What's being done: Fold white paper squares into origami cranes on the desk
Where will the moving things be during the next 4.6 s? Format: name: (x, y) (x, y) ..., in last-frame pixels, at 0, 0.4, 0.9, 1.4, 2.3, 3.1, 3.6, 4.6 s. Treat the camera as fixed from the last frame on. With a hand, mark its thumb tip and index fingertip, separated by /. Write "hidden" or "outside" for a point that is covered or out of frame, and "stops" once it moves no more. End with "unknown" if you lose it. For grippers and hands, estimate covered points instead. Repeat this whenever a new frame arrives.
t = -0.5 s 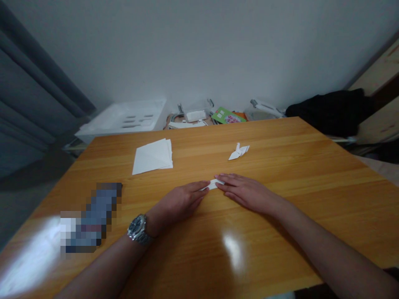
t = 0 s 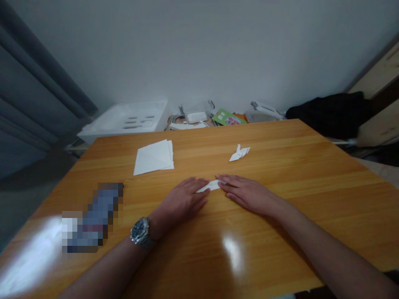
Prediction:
left hand: (205, 200)/(211, 193) (205, 200)/(204, 195) (209, 203)/(213, 188) (208, 199)/(211, 184) (210, 200)/(214, 186) (207, 194)/(210, 189) (207, 194)/(210, 190) (207, 191)/(211, 189)
right hand: (228, 195)/(217, 186) (228, 195)/(218, 186) (222, 200)/(215, 185) (220, 204)/(211, 191) (220, 198)/(213, 187) (219, 199)/(212, 191) (219, 197)/(212, 191) (216, 190)/(213, 190)

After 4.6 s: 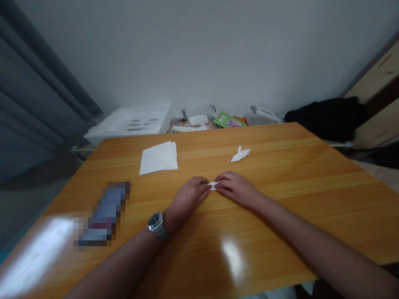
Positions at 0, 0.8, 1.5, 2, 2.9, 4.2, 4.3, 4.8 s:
right hand: (218, 190)/(215, 190) (217, 187)/(215, 187) (215, 188)/(215, 189) (216, 188)/(217, 189) (221, 185)/(220, 188) stops

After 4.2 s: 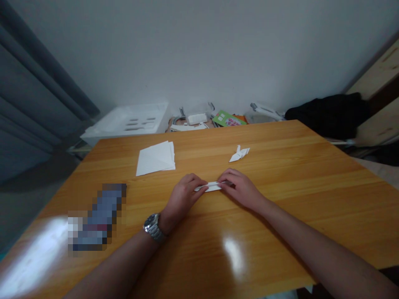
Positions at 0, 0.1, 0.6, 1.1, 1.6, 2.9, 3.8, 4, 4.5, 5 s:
left hand: (207, 187)/(207, 186) (205, 186)/(206, 185) (205, 188)/(206, 189) (204, 186)/(203, 188) (211, 198)/(216, 193) (208, 190)/(208, 189) (210, 194)/(211, 191) (210, 195)/(212, 191) (214, 204)/(216, 190) (215, 205)/(217, 190)
right hand: (219, 184)/(219, 185) (221, 183)/(220, 184) (219, 185)/(219, 186) (221, 182)/(221, 183) (218, 189)/(217, 190) (214, 188)/(215, 188) (216, 189)/(214, 191) (216, 192)/(213, 192) (221, 192)/(213, 183) (223, 193)/(214, 181)

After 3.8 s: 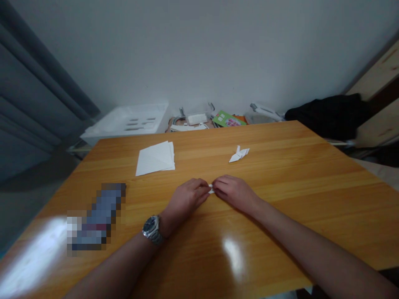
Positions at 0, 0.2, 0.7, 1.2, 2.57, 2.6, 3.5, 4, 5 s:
left hand: (209, 194)/(211, 192) (209, 195)/(211, 192) (213, 204)/(216, 190) (214, 206)/(217, 190) (213, 202)/(218, 188) (212, 202)/(218, 188) (210, 206)/(217, 196) (215, 207)/(219, 189) (208, 215)/(216, 201)
right hand: (215, 190)/(214, 191) (215, 193)/(212, 192) (220, 192)/(212, 184) (222, 194)/(213, 181) (219, 180)/(214, 169) (219, 180)/(214, 169) (219, 190)/(209, 178) (219, 189)/(209, 178) (221, 196)/(209, 182)

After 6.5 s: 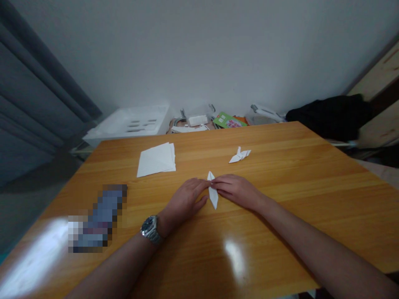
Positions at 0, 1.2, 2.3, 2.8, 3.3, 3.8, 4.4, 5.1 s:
left hand: (207, 197)/(213, 186) (210, 195)/(212, 192) (210, 192)/(209, 190) (209, 191)/(209, 190) (207, 189)/(207, 191) (208, 190)/(208, 189) (208, 189)/(207, 187) (209, 194)/(211, 194)

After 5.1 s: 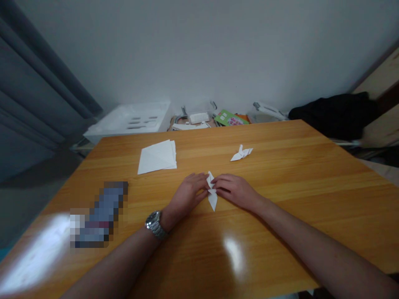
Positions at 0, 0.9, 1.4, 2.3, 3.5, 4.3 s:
partly folded white origami paper: (212, 191) (211, 193) (211, 192) (204, 184) stops
left hand: (211, 192)/(212, 192) (210, 187)/(209, 186) (210, 187)/(210, 183) (206, 186)/(208, 181) (209, 198)/(210, 187) (208, 199)/(212, 185)
right hand: (215, 191)/(212, 192) (214, 185)/(214, 181) (215, 185)/(210, 180) stops

